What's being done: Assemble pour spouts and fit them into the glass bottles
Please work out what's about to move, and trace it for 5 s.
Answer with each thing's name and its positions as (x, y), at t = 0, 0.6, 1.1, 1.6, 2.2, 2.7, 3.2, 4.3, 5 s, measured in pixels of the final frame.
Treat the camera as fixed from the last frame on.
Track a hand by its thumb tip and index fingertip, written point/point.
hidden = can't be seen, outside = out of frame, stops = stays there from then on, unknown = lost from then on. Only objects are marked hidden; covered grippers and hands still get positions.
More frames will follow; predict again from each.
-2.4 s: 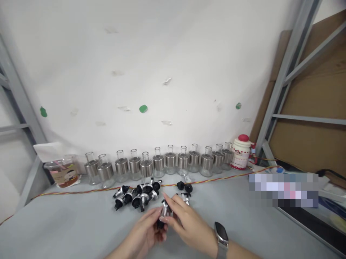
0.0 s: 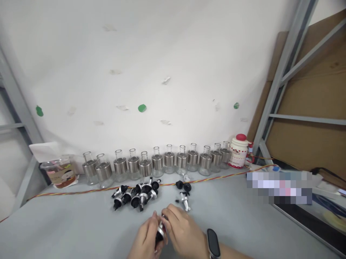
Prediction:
silver and black pour spout: (161, 230) (161, 230) (161, 231) (161, 227) (163, 217) (164, 212) (163, 217) (162, 212) (168, 193)
left hand: (159, 212)/(165, 229) (157, 217)/(163, 225) (168, 232)/(166, 227) (158, 209)/(165, 233) (166, 226)/(160, 206) (162, 218)/(161, 213) (159, 218)/(158, 225) (157, 201)/(159, 216) (138, 185)/(138, 201)
right hand: (166, 219)/(160, 220) (166, 219)/(160, 219) (166, 218)/(162, 222) (181, 182)/(177, 192) (167, 203)/(171, 224) (168, 204)/(173, 218) (166, 209)/(173, 225) (161, 204)/(167, 219) (175, 193)/(174, 202)

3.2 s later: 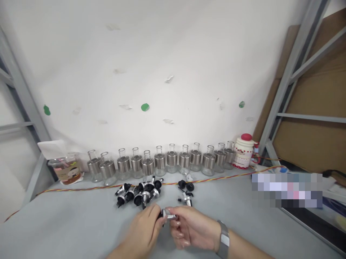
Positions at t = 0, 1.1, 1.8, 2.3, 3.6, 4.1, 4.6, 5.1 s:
silver and black pour spout: (165, 215) (164, 211) (171, 192) (169, 196) stops
black spout stopper: hidden hidden (142, 192) (163, 207) (176, 191) stops
silver and black pour spout: hidden hidden hidden (145, 195) (145, 199) (145, 193) (163, 213) (164, 214)
left hand: (162, 216)/(161, 223) (160, 200)/(161, 215) (141, 183)/(141, 199) (165, 200)/(162, 210) (145, 202)/(144, 197) (149, 194)/(144, 188) (166, 222)/(166, 202) (167, 223)/(167, 208)
right hand: (169, 208)/(176, 224) (164, 203)/(169, 217) (177, 192)/(177, 201) (174, 202)/(168, 187) (181, 192)/(175, 188) (181, 193)/(173, 188) (174, 210)/(164, 199) (171, 203)/(177, 215)

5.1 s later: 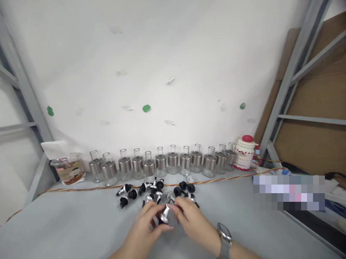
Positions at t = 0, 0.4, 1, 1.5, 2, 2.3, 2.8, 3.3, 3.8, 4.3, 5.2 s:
silver and black pour spout: (165, 215) (167, 213) (168, 212) (157, 207) (161, 210) (164, 219) (162, 228) (166, 236) (167, 240) (169, 247) (173, 251)
left hand: (168, 224)/(168, 209) (172, 224)/(171, 211) (172, 220)/(171, 210) (163, 212)/(163, 205) (167, 216)/(164, 205) (163, 226)/(163, 217) (159, 234)/(165, 226) (168, 235)/(171, 236) (167, 238)/(169, 240) (163, 243)/(171, 246) (167, 244)/(173, 247)
right hand: (172, 204)/(178, 217) (173, 200)/(179, 212) (174, 199)/(180, 210) (188, 184)/(191, 196) (184, 187)/(181, 181) (167, 219)/(163, 203) (164, 227)/(161, 216) (169, 226)/(162, 215) (172, 230)/(163, 217) (170, 239)/(176, 235) (173, 240)/(179, 239)

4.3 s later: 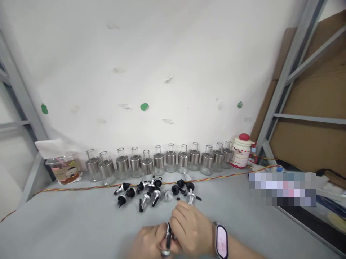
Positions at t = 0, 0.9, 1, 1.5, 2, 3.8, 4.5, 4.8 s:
silver and black pour spout: (167, 245) (170, 248) (170, 244) (162, 218) (166, 211) (184, 187) stops
silver and black pour spout: (145, 199) (145, 199) (145, 199) (145, 199) (145, 199) (145, 199) (144, 195) (157, 201)
left hand: (161, 240)/(168, 243) (164, 242)/(171, 245) (166, 239)/(171, 239) (163, 220)/(163, 205) (165, 218)/(162, 217) (135, 191)/(135, 193) (144, 195)/(146, 193) (154, 209)/(153, 195)
right hand: (168, 236)/(174, 233) (171, 237)/(177, 236) (175, 221)/(175, 230) (178, 187)/(179, 185) (168, 195)/(168, 212) (185, 184)/(180, 182) (178, 194)/(172, 185) (170, 213)/(164, 190)

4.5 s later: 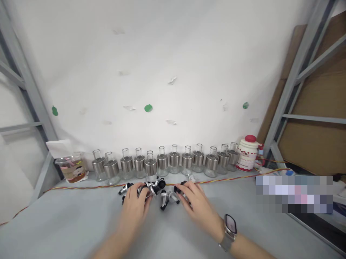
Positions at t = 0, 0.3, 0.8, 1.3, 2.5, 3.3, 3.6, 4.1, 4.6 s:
silver and black pour spout: (148, 196) (161, 201) (169, 213) (170, 213) (176, 195) (167, 214) (171, 227) (165, 224) (165, 226)
left hand: (148, 196)/(149, 194) (158, 209)/(157, 195) (165, 215)/(164, 211) (167, 210)/(162, 220) (148, 201)/(152, 199) (167, 206)/(169, 207) (173, 217)/(175, 223) (164, 207)/(166, 217) (170, 221)/(170, 226)
right hand: (181, 195)/(175, 186) (174, 214)/(168, 190) (170, 224)/(165, 199) (174, 220)/(166, 200) (179, 201)/(175, 188) (174, 214)/(168, 191) (171, 220)/(165, 208) (169, 221)/(166, 210) (172, 216)/(168, 221)

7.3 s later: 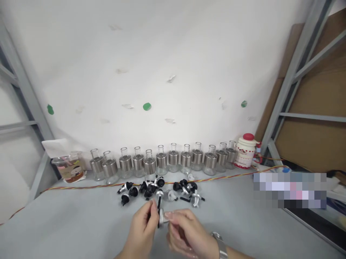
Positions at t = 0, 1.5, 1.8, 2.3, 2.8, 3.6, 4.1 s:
silver and black pour spout: (162, 218) (204, 187) stops
silver and black pour spout: (159, 196) (167, 206) (169, 210) (170, 213) (170, 211) (178, 194) (172, 206)
left hand: (156, 204)/(154, 220) (162, 202)/(159, 217) (167, 213)/(163, 220) (164, 216)/(166, 215) (165, 209)/(160, 216) (158, 197)/(152, 213) (156, 198)/(156, 201)
right hand: (169, 212)/(181, 239) (173, 222)/(165, 194) (172, 219)/(168, 208) (173, 224)/(166, 202) (173, 220)/(166, 205) (178, 196)/(177, 189) (175, 216)/(169, 191)

